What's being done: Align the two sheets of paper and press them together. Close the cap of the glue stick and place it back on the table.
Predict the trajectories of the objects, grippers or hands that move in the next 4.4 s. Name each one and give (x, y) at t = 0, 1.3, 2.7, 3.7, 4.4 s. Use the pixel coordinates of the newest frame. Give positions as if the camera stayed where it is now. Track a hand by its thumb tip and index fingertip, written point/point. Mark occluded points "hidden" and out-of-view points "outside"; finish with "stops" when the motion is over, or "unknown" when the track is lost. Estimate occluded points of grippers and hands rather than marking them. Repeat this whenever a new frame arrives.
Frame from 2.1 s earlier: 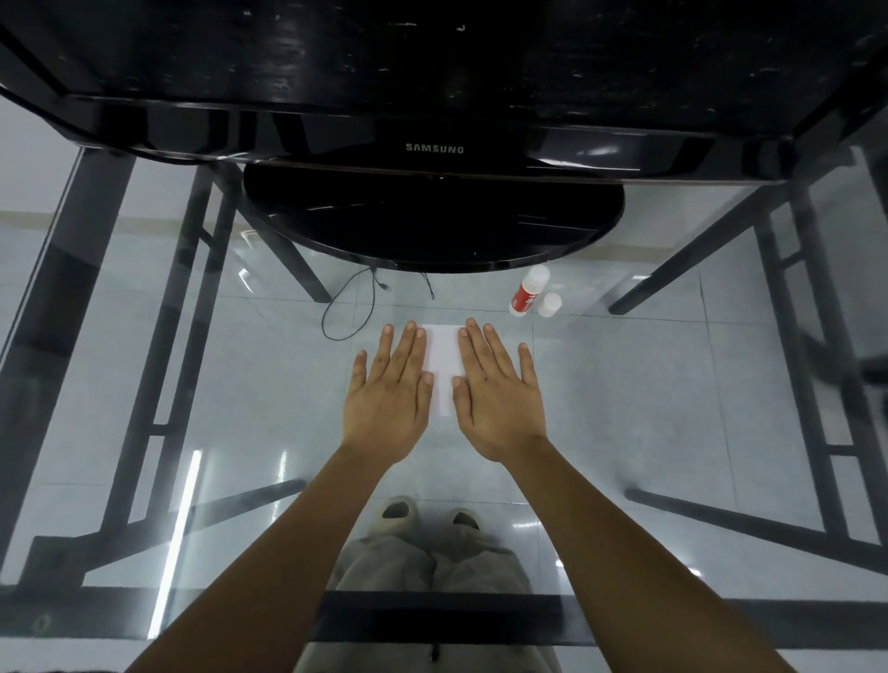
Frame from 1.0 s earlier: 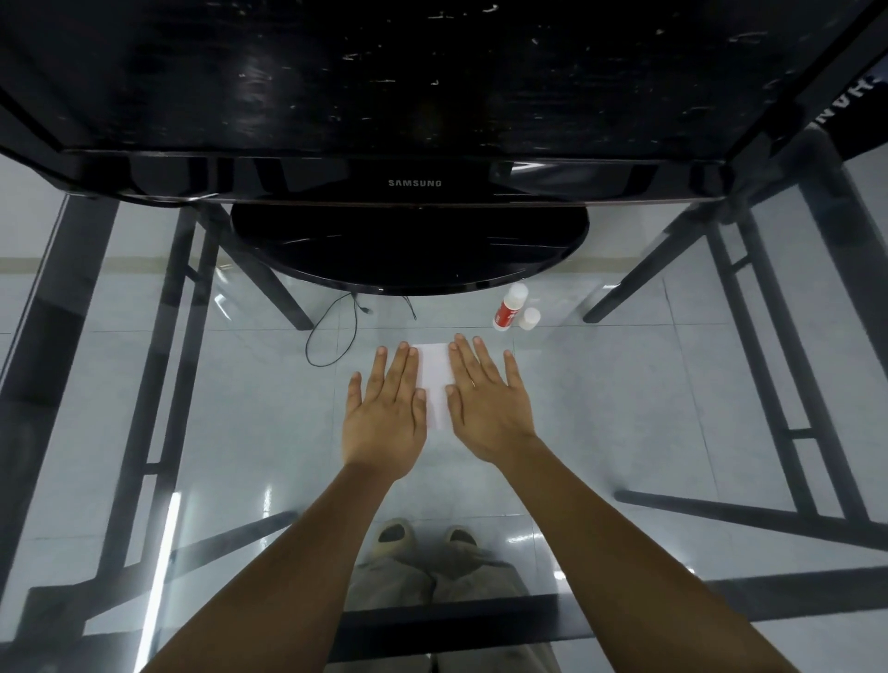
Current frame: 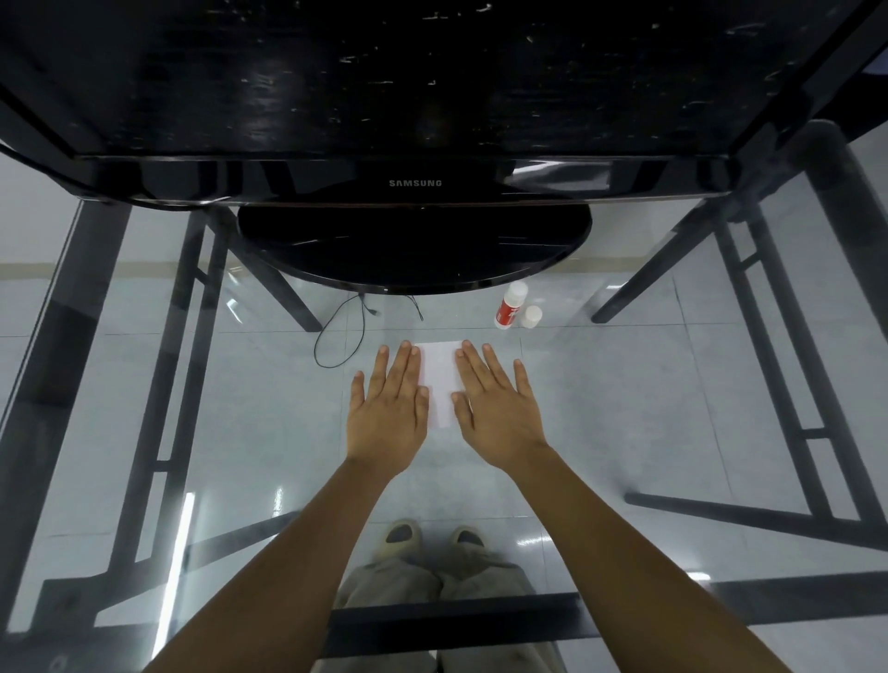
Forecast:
red and white glue stick: (509, 307) (510, 298) (461, 353) (459, 341) (463, 345)
left hand: (420, 387)/(408, 344) (516, 309)/(502, 295) (425, 354)/(447, 365) (415, 332)/(442, 371) (423, 346)/(447, 369)
right hand: (454, 390)/(462, 345) (515, 396)/(539, 355) (483, 328)/(474, 335) (490, 321)/(477, 334) (492, 325)/(480, 330)

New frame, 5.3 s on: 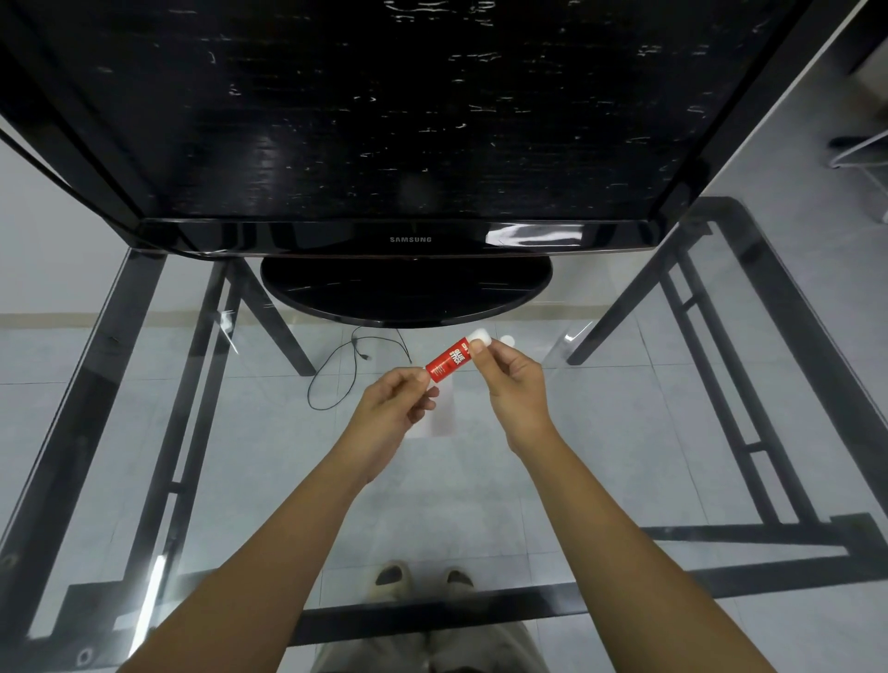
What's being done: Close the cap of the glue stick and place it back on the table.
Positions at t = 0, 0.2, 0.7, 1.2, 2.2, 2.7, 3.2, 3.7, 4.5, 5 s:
red and white glue stick: (451, 359) (449, 359) (455, 359) (454, 369) (437, 363) (443, 371) (440, 378) (437, 379) (484, 345) (483, 347)
white glue stick cap: (506, 341) (506, 341) (506, 341) (506, 341) (494, 335) (477, 338) (470, 352) (461, 356) (493, 330) (491, 336)
left hand: (420, 367)/(435, 376) (414, 358)/(439, 391) (430, 366)/(444, 378) (455, 390)/(445, 364) (438, 378)/(427, 365) (444, 387)/(437, 367) (440, 391)/(435, 368) (437, 393)/(430, 375) (389, 373)/(371, 344) (383, 376)/(362, 346)
right hand: (472, 344)/(466, 344) (471, 342)/(465, 342) (476, 341)/(467, 345) (472, 351)/(467, 348) (496, 338)/(496, 319) (484, 344)/(478, 323) (476, 357)/(470, 335) (462, 364)/(460, 335) (486, 341)/(489, 325) (483, 348)/(486, 330)

